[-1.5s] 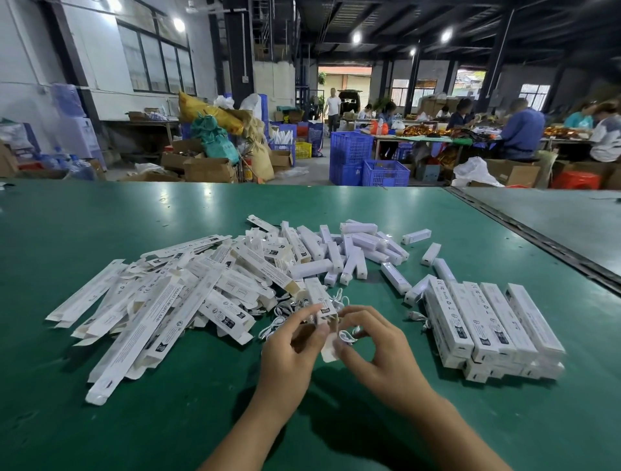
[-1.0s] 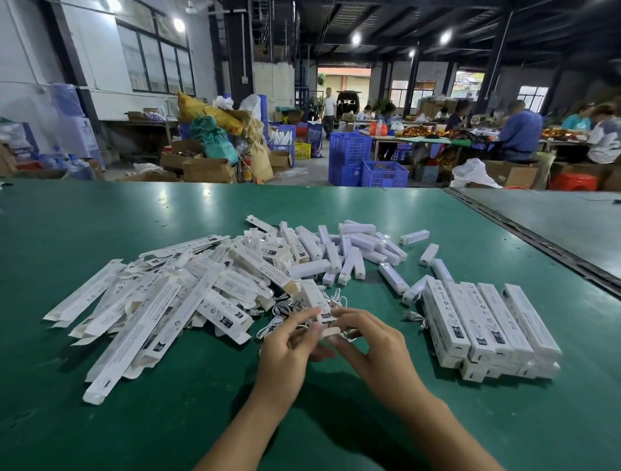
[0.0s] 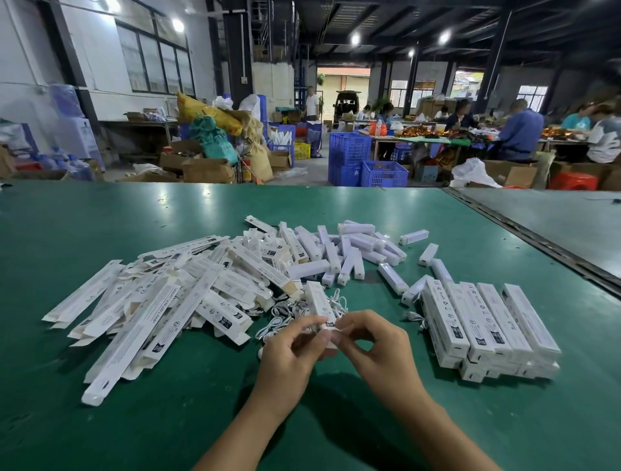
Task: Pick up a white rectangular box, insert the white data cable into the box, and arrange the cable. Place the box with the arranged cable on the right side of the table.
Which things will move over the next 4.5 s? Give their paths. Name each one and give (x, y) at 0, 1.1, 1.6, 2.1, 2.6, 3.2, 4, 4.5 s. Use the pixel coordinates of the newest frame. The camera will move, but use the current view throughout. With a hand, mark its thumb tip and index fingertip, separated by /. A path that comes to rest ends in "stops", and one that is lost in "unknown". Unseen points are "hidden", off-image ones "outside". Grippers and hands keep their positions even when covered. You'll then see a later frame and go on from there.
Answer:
white rectangular box: (319, 306) (316, 294) (320, 310) (312, 312) (460, 291) (467, 296) (492, 306) (492, 306)
white rectangular box: (220, 315) (220, 315) (220, 315) (220, 315) (220, 315) (220, 315) (220, 315) (231, 303)
left hand: (329, 329)/(330, 315) (326, 330)/(339, 310) (297, 314)/(271, 280) (275, 309)/(262, 284) (284, 324)/(285, 315) (286, 325)/(288, 318) (261, 325)/(244, 304) (245, 317)/(247, 318)
right hand: (330, 335)/(337, 328) (326, 328)/(328, 303) (365, 309)/(347, 307) (353, 321)/(339, 309) (477, 300)/(488, 292) (433, 297)/(439, 289) (352, 330)/(354, 316) (328, 360)/(328, 338)

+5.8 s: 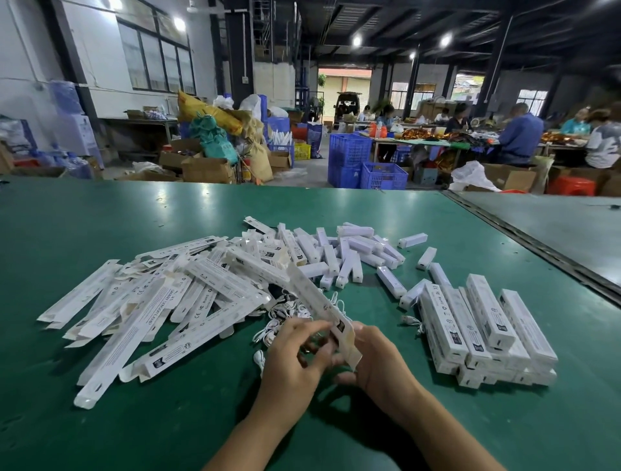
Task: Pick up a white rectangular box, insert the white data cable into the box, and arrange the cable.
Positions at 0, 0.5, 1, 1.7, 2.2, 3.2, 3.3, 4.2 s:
white rectangular box: (322, 309) (299, 330) (278, 344) (315, 307) (313, 308) (305, 302) (308, 303) (316, 309)
left hand: (329, 344)/(335, 324) (290, 309)/(274, 295) (265, 309)/(281, 312) (339, 347)/(320, 303) (336, 343)/(324, 310) (322, 335)/(314, 312) (324, 337)/(317, 314) (318, 332)/(318, 314)
right hand: (346, 331)/(319, 331) (331, 360)/(319, 343) (312, 372)/(305, 348) (341, 324)/(337, 332) (343, 346)/(334, 331) (328, 354)/(322, 338) (329, 348)/(326, 337) (333, 342)/(335, 334)

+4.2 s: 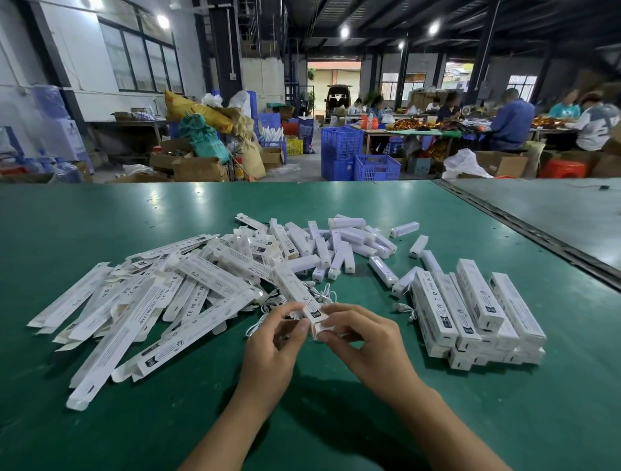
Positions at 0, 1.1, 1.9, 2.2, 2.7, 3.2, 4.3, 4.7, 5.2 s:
white rectangular box: (301, 298) (320, 308) (327, 318) (327, 318) (328, 318) (310, 308) (250, 307) stops
coiled white data cable: hidden hidden hidden hidden hidden hidden (347, 333) (347, 340) (324, 333)
left hand: (307, 322)/(308, 305) (311, 328)/(322, 315) (325, 354)/(327, 318) (327, 357)/(327, 320) (327, 360)/(329, 323) (306, 324)/(303, 299) (259, 301)/(264, 312) (256, 301)/(262, 314) (262, 302)/(268, 309)
right hand: (323, 332)/(325, 324) (326, 330)/(324, 324) (334, 336)/(320, 320) (334, 339)/(319, 323) (339, 340)/(321, 325) (331, 329)/(331, 298) (352, 333)/(341, 325) (350, 356)/(363, 356) (319, 341)/(328, 333)

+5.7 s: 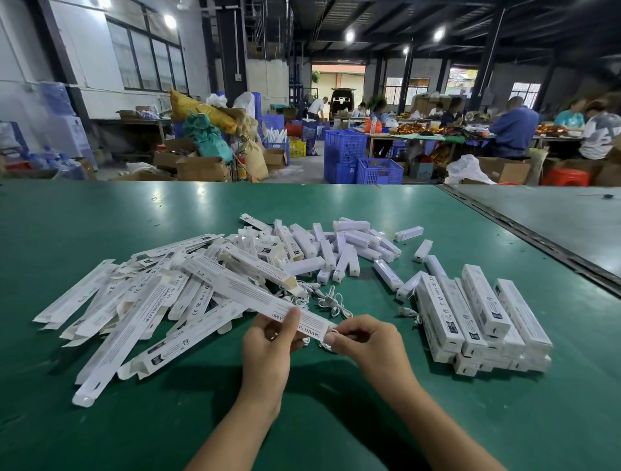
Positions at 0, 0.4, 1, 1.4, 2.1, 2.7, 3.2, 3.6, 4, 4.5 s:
white rectangular box: (274, 307) (271, 307) (271, 308) (277, 309) (236, 307) (243, 309) (240, 300) (238, 296) (254, 296) (267, 318)
white plastic light bar: (305, 266) (305, 266) (305, 266) (305, 266) (300, 265) (295, 261) (322, 312) (322, 332) (326, 333) (337, 318)
left hand: (294, 310)/(293, 305) (290, 308)/(291, 304) (293, 310)/(294, 306) (305, 317)/(303, 310) (244, 297)/(251, 312) (231, 292)/(248, 293) (239, 291)/(256, 297) (252, 293)/(256, 302) (285, 307)/(283, 306) (311, 319)/(305, 314)
right hand: (323, 341)/(333, 338) (327, 340)/(332, 325) (327, 331)/(332, 333) (327, 343)/(330, 333) (323, 285)/(304, 265) (292, 267)/(300, 257) (320, 317)/(319, 294) (318, 343)/(314, 325) (334, 338)/(327, 314) (341, 315)/(352, 308)

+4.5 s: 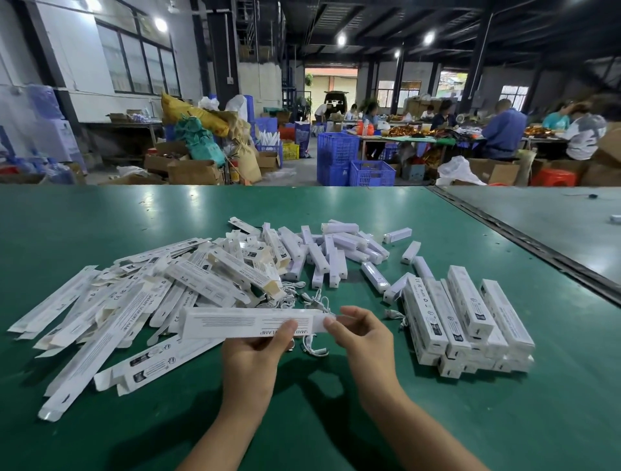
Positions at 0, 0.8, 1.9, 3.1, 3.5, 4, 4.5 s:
white rectangular box: (247, 323) (249, 312) (283, 293) (288, 307) (289, 310) (296, 311) (301, 311)
left hand: (293, 324)/(288, 318) (279, 317)/(272, 309) (307, 335)/(297, 293) (295, 329)/(304, 309) (296, 325)/(304, 307) (299, 328)/(308, 311) (304, 332)/(312, 319)
right hand: (324, 319)/(336, 312) (313, 334)/(300, 315) (311, 331)/(309, 341) (305, 338)/(303, 321) (313, 330)/(305, 318) (309, 335)/(306, 332) (301, 336)/(307, 331)

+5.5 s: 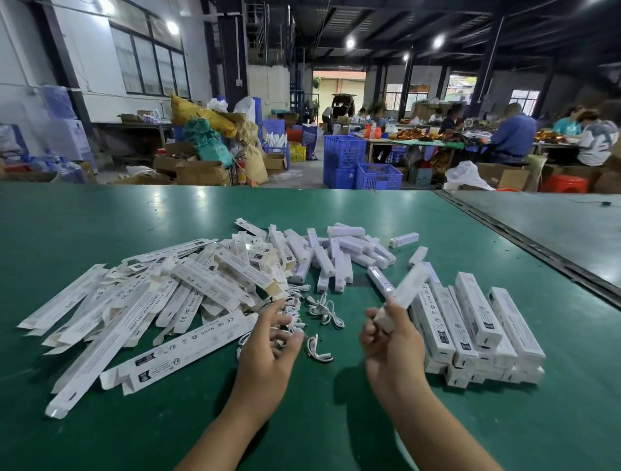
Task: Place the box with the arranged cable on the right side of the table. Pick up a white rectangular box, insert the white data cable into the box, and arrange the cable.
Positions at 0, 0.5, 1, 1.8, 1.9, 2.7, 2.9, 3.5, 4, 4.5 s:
white rectangular box: (403, 296) (445, 300) (449, 309) stops
white rectangular box: (182, 352) (183, 354) (224, 335) (286, 318) (293, 306) (265, 337) (270, 320) (280, 306) (275, 296) (289, 292)
left hand: (299, 333)/(291, 302) (244, 333)/(216, 308) (239, 344)/(247, 311) (271, 333)/(252, 299) (260, 316)/(222, 297) (253, 318)/(254, 306) (257, 312)/(263, 307) (302, 335)/(268, 292) (314, 338)/(287, 303) (304, 333)/(305, 300)
right hand: (382, 300)/(376, 306) (417, 304)/(402, 296) (394, 297)/(372, 308) (314, 332)/(319, 328) (327, 321)/(327, 323) (298, 359)/(292, 354) (304, 345)/(297, 332) (308, 351)/(313, 321) (325, 357)/(299, 317) (320, 343)/(308, 321)

